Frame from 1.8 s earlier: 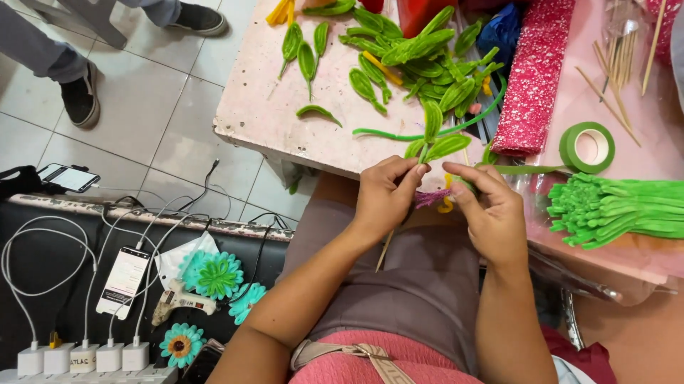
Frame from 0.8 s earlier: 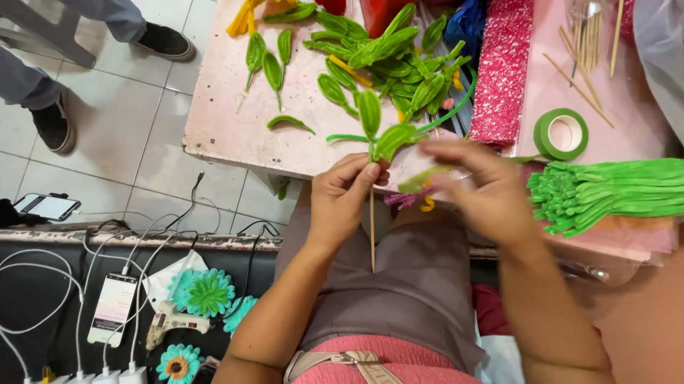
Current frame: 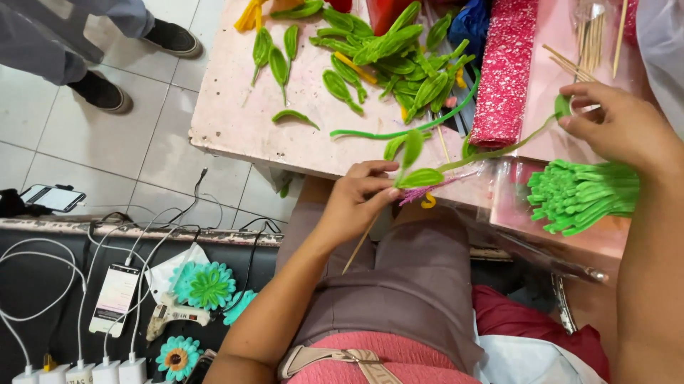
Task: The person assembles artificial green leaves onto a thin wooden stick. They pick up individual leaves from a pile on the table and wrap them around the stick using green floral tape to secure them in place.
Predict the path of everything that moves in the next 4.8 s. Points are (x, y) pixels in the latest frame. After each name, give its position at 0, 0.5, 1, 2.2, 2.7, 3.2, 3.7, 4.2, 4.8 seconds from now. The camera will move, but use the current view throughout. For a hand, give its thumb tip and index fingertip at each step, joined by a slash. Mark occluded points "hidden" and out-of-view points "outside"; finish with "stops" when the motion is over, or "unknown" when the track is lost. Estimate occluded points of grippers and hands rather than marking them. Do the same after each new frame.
wooden stick with green leaves: (393, 189) (418, 190) (364, 170) (380, 147) (405, 151) (411, 158) (419, 165) (421, 162) (440, 164)
roll of green floral tape: (566, 108) (582, 109) (588, 116) (587, 121) stops
left hand: (397, 192)/(402, 188) (425, 192)/(427, 196) (368, 178)/(364, 194) (380, 149)/(381, 139) (399, 154)/(408, 146) (403, 162)/(413, 161) (410, 171)/(421, 168) (409, 170)/(417, 144) (418, 176)/(436, 159)
right hand: (564, 122)/(563, 96) (584, 136)/(554, 102) (576, 138)/(562, 120) (419, 151)/(422, 145) (416, 146)/(420, 153) (418, 154)/(426, 166) (429, 165)/(431, 163) (439, 159)/(434, 164) (448, 163)/(445, 173)

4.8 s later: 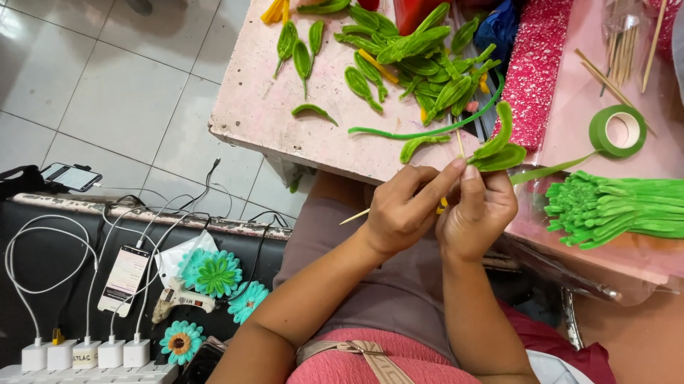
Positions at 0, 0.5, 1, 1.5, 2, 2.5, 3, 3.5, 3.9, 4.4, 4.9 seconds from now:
wooden stick with green leaves: (462, 166) (454, 171) (452, 175) (453, 175) (456, 177) (466, 170) (462, 169) (458, 187) (454, 171) stops
left hand: (439, 177)/(461, 161) (447, 179)/(450, 158) (445, 177)/(453, 169) (444, 178)/(456, 178) (455, 177)/(458, 159) (445, 182)/(474, 175) (454, 175)/(462, 160) (451, 189)/(457, 185) (447, 180)/(452, 177) (446, 178)/(444, 173) (444, 170)/(449, 188)
right hand: (469, 167)/(465, 177) (467, 169)/(465, 170) (461, 172)/(466, 177) (462, 180)/(475, 170) (473, 175)/(470, 169) (473, 172)/(474, 166) (470, 171)/(477, 167) (471, 179)/(470, 175) (467, 170)/(466, 175) (466, 170)/(465, 164) (460, 168)/(461, 169)

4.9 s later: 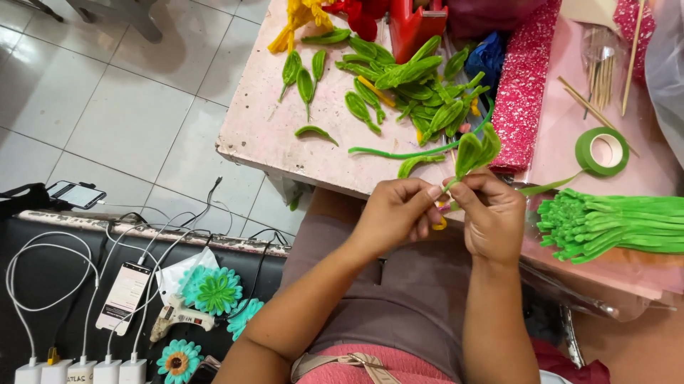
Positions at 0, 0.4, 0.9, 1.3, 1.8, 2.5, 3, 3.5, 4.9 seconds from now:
wooden stick with green leaves: (449, 187) (447, 193) (449, 200) (450, 190) (458, 189) (456, 190) (476, 205) (469, 198) (454, 200)
left hand: (439, 187)/(445, 205) (442, 193)/(444, 199) (440, 206)/(442, 211) (448, 202)/(443, 202) (456, 198)/(451, 194) (452, 196)/(454, 200) (467, 214)/(470, 228) (461, 208)/(467, 213) (453, 202)/(459, 200)
right hand: (455, 185)/(456, 187) (446, 198)/(439, 188) (460, 196)/(451, 193) (466, 185)/(462, 185) (466, 184)/(470, 190) (464, 187)/(459, 188) (477, 202)/(465, 205) (576, 195)/(513, 169) (471, 190)/(478, 195)

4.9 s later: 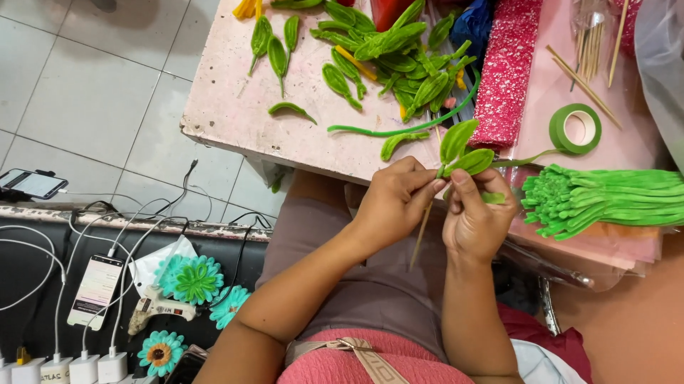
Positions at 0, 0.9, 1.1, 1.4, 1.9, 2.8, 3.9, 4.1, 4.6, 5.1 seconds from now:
wooden stick with green leaves: (439, 179) (434, 174) (466, 170) (438, 172) (422, 169) (418, 172) (421, 166) (419, 166) (414, 182) (403, 181)
green pipe-cleaner leaf: (290, 108) (290, 108) (290, 108) (289, 101) (405, 134) (412, 135) (417, 135) (415, 134) (409, 138) (396, 139)
left hand: (438, 182)/(444, 179) (429, 181)/(430, 155) (336, 149)/(333, 147) (306, 109)/(294, 116) (411, 161)/(406, 144) (417, 165)/(407, 152) (416, 169)/(419, 165) (414, 166)/(421, 168) (420, 164)/(424, 153) (401, 171)/(406, 163)
right hand: (456, 168)/(463, 174) (431, 190)/(436, 184) (457, 180)/(462, 175) (430, 183)/(432, 177) (414, 179)/(418, 178) (409, 184)/(412, 183) (410, 186)/(408, 186) (406, 187)/(404, 184) (433, 186)/(473, 131) (412, 191)/(466, 142)

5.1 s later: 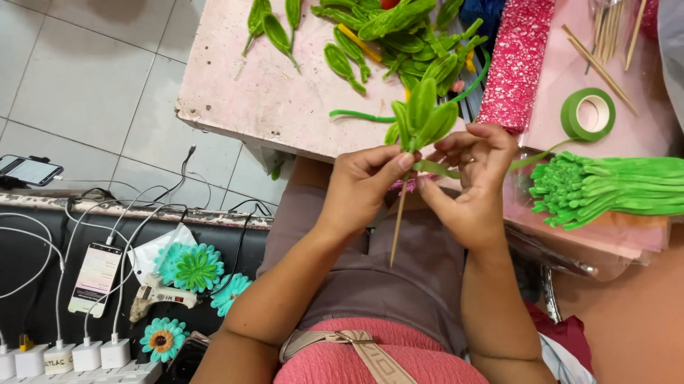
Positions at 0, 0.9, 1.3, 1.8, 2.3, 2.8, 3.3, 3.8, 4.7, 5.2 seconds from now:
wooden stick with green leaves: (408, 169) (379, 151) (398, 153) (419, 142) (437, 146) (436, 149) (434, 162) (438, 158) (431, 151) (438, 147)
roll of green floral tape: (588, 114) (605, 107) (596, 108) stops
green pipe-cleaner leaf: (402, 124) (373, 106) (396, 112) (428, 104) (466, 106) (449, 104) (438, 113) (449, 116) (455, 109) (458, 104)
left hand: (406, 158)/(412, 149) (381, 147)/(387, 148) (399, 151)/(404, 141) (408, 146)/(416, 127) (431, 148)/(431, 132) (431, 146)/(437, 139) (433, 160)/(430, 150) (434, 156)/(432, 154) (424, 152)/(438, 146) (434, 147)/(434, 139)
right hand: (417, 179)/(475, 127) (574, 106)/(577, 84) (415, 158)/(407, 141) (429, 148)/(434, 142) (445, 144)/(451, 139) (442, 142)/(451, 130) (442, 156)/(447, 142) (440, 157)/(445, 139) (448, 146)/(451, 149) (446, 150)/(450, 152)

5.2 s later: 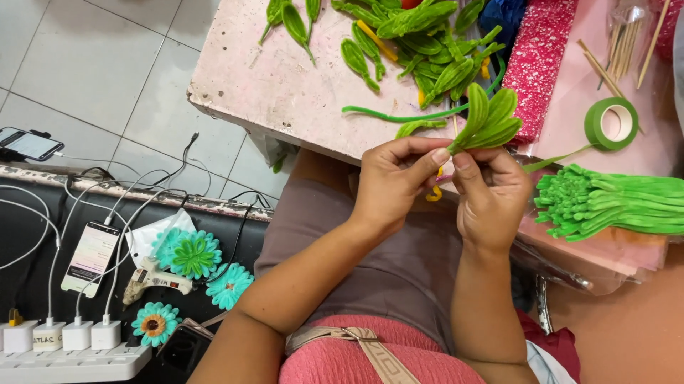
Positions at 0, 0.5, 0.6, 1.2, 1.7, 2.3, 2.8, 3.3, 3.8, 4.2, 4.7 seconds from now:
wooden stick with green leaves: (450, 151) (456, 174) (458, 168) (457, 172) (449, 152) (452, 159) (456, 177) (460, 165) (464, 169) (472, 178) (473, 156)
green pipe-cleaner leaf: (476, 110) (479, 134) (483, 131) hidden hidden hidden hidden hidden hidden hidden hidden
left hand: (447, 151)/(447, 143) (452, 172)/(440, 176) (451, 167)/(437, 161) (450, 173)/(455, 175) (446, 156)/(448, 147) (445, 159)/(447, 159) (449, 176)/(450, 184) (458, 171)/(454, 162) (457, 179)/(454, 174) (463, 182)/(469, 190) (461, 167)/(462, 168)
right hand: (458, 154)/(461, 157) (459, 177)/(462, 159) (461, 173)/(474, 149) (458, 174)/(472, 172) (456, 157)/(465, 156) (463, 165)/(463, 155) (463, 176)/(471, 163) (474, 165)/(479, 157) (484, 155)/(480, 158) (480, 176)/(470, 161) (479, 158)/(478, 160)

